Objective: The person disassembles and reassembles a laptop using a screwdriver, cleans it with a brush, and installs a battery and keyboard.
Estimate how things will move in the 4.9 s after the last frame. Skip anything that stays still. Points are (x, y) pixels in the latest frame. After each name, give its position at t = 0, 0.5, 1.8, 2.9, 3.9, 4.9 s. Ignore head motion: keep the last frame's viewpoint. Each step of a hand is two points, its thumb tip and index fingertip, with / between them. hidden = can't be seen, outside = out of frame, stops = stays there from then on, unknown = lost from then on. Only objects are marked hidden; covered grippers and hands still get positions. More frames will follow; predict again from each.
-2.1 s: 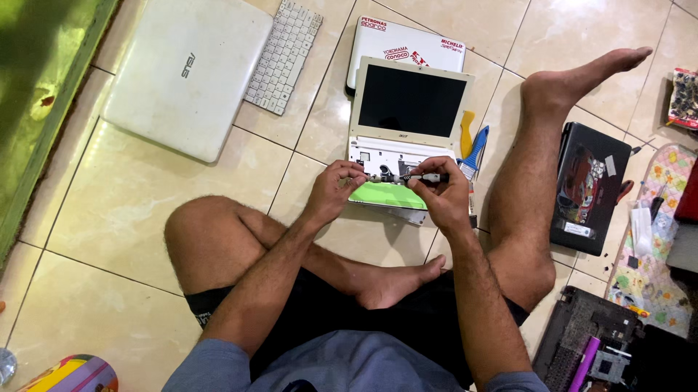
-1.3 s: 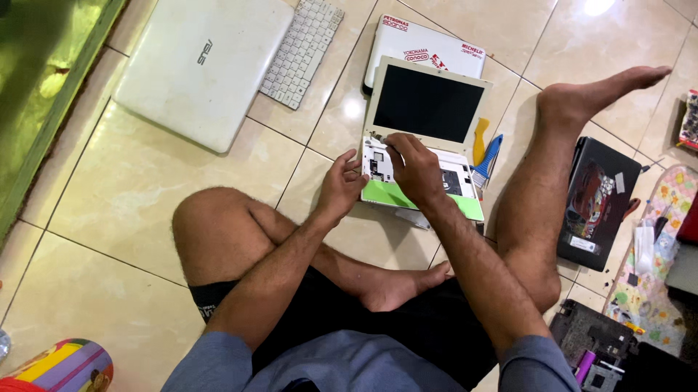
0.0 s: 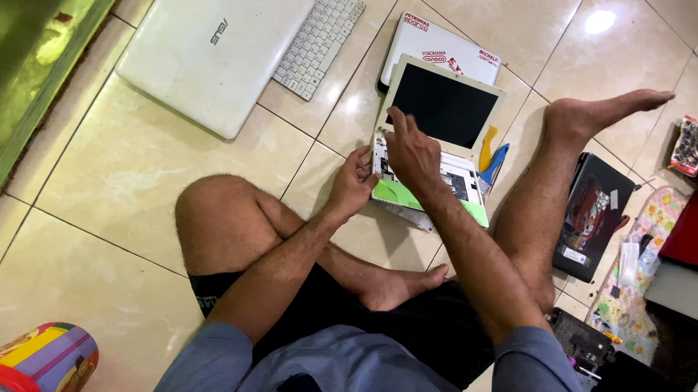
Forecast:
green and white netbook: (436, 145) (438, 144) (440, 146) (430, 152) (403, 139) (413, 154)
left hand: (380, 177)/(369, 146) (379, 177)/(368, 144) (380, 175)/(373, 143) (370, 181)/(362, 152) (343, 160)/(342, 144) (340, 119)/(315, 98)
right hand: (390, 133)/(390, 111) (393, 129)/(398, 106) (385, 133)/(391, 97) (399, 251)/(399, 241) (414, 235)/(427, 207) (415, 232)/(416, 214)

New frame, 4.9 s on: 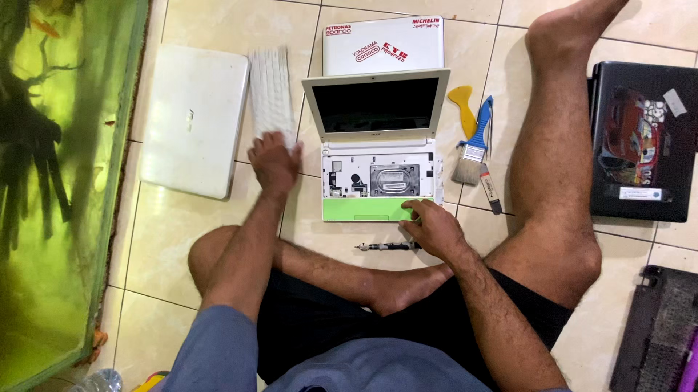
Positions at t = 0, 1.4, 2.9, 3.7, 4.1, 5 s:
white laptop keyboard: (272, 98) (378, 182) (372, 179) (379, 179) stops
left hand: (302, 146)/(277, 137) (340, 189)/(339, 174) (329, 180)/(322, 155) (327, 169)/(323, 167) (328, 169)/(323, 169) (329, 184)/(323, 184)
right hand: (404, 226)/(403, 207) (413, 184)/(424, 171) (414, 190)/(425, 160) (363, 187)/(358, 168) (360, 183)/(350, 170) (428, 189)/(435, 181)

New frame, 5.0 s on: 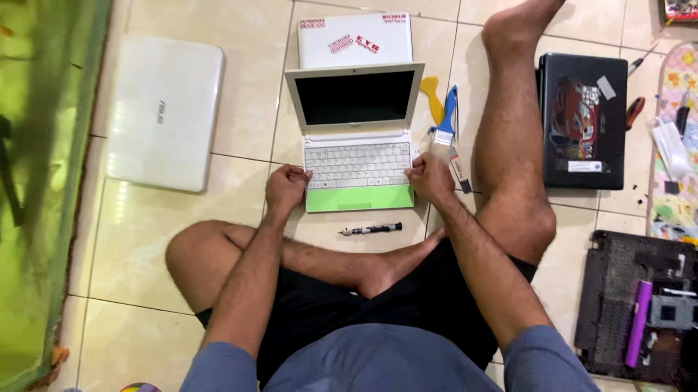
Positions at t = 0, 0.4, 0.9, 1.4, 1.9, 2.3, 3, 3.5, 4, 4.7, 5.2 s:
green and white netbook: (357, 138) (359, 137) (361, 164) (361, 169) (359, 168) (360, 179) (352, 177) (351, 177) (350, 178) stops
white netbook bottom cover: hidden hidden hidden hidden hidden (430, 144) (430, 144) (430, 144) (348, 94) (313, 65) (330, 171)
left hand: (310, 173)/(304, 174) (313, 185)/(307, 186) (315, 186)/(307, 186) (317, 181)/(306, 177) (314, 185)/(302, 168) (305, 195)/(297, 178) (296, 193)/(294, 161) (300, 183)/(301, 158) (303, 169)/(297, 152) (327, 127)/(330, 134) (285, 179)/(293, 165)
right hand: (405, 173)/(411, 166) (403, 91)/(426, 59) (409, 137)/(425, 139) (402, 192)/(417, 166) (396, 174)/(408, 166) (451, 158)/(425, 158) (383, 188)/(392, 174) (396, 152)/(409, 134) (390, 132)/(413, 113) (410, 126)/(415, 119) (410, 173)/(395, 166)

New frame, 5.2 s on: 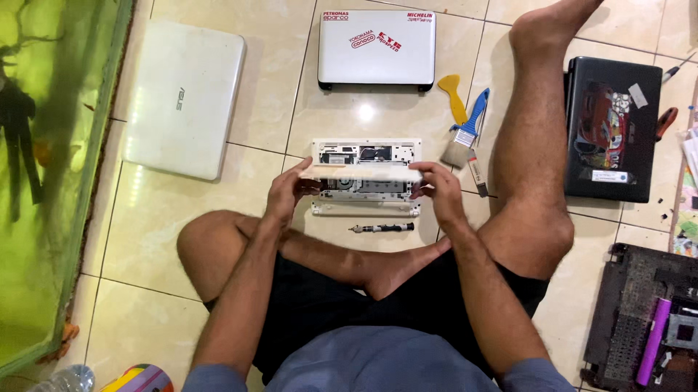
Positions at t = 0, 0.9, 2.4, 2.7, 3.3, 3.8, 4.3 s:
white netbook bottom cover: (361, 173) (362, 175) (370, 186) (374, 180) (383, 199) (365, 138) (363, 130)
left hand: (299, 173)/(307, 160) (321, 182)/(316, 172) (323, 186)/(310, 171) (321, 186)/(310, 170) (376, 172)/(357, 146) (369, 151)/(356, 155) (363, 149)/(356, 154)
right hand: (427, 174)/(412, 167) (399, 176)/(416, 152) (396, 177)/(423, 158) (398, 174)/(414, 156) (387, 185)/(409, 165) (390, 162)/(394, 149) (370, 153)/(371, 150)

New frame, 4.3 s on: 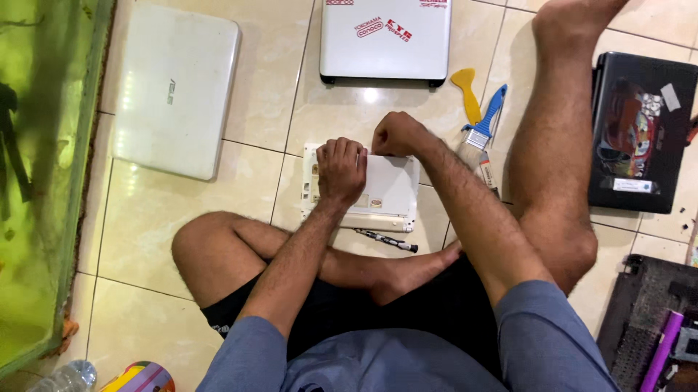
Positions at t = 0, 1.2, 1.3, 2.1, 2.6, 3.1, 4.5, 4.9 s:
green and white netbook: (361, 188) (360, 189) (357, 190) (349, 191) (351, 209) (213, 129) (175, 92) (157, 94)
white netbook bottom cover: (365, 183) (363, 182) (361, 184) (348, 193) hidden hidden hidden hidden
left hand: (366, 150)/(358, 155) (370, 154)/(363, 140) (377, 181)/(368, 149) (398, 223)/(362, 180) (326, 229)/(325, 221) (164, 160)/(169, 168) (119, 107)/(118, 106) (200, 81)/(192, 68)
right hand: (373, 151)/(375, 149) (386, 188)/(395, 146) (390, 192)/(398, 145) (382, 186)/(393, 163) (340, 272)/(346, 273) (424, 230)/(452, 196) (417, 212)/(429, 188) (407, 212)/(419, 188)

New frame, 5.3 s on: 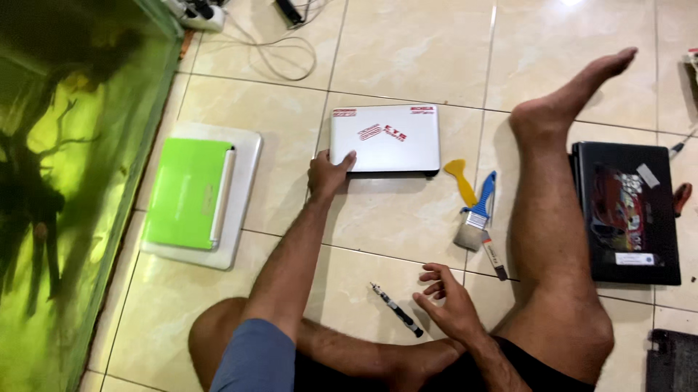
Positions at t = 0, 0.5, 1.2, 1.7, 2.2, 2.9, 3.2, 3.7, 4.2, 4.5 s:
black and silver screwdriver: (397, 310) (388, 299) (414, 288) (432, 280) stops
white netbook with red stickers: (385, 139) (395, 147) (363, 244) (364, 259) (355, 249) (359, 246) (360, 238) (342, 240) (356, 247) (366, 257)
black and silver bottom cover with orange strip: hidden hidden hidden hidden hidden hidden hidden (356, 259) (411, 243) (314, 207)
left hand: (355, 152)/(334, 154) (368, 173)/(360, 165) (314, 274)/(303, 248) (288, 257)/(319, 255) (316, 250)/(317, 249) (312, 254)/(310, 260) (320, 262)/(313, 240) (322, 279)/(327, 249) (337, 265)/(327, 268) (335, 261)/(335, 274)
right hand: (416, 295)/(423, 270) (393, 312)/(393, 282) (420, 275)/(435, 237) (421, 250)/(427, 235) (374, 259)/(384, 251) (376, 267)/(374, 253) (365, 265)/(429, 221) (343, 253)/(387, 212) (437, 231)/(445, 197) (330, 191)/(343, 171)

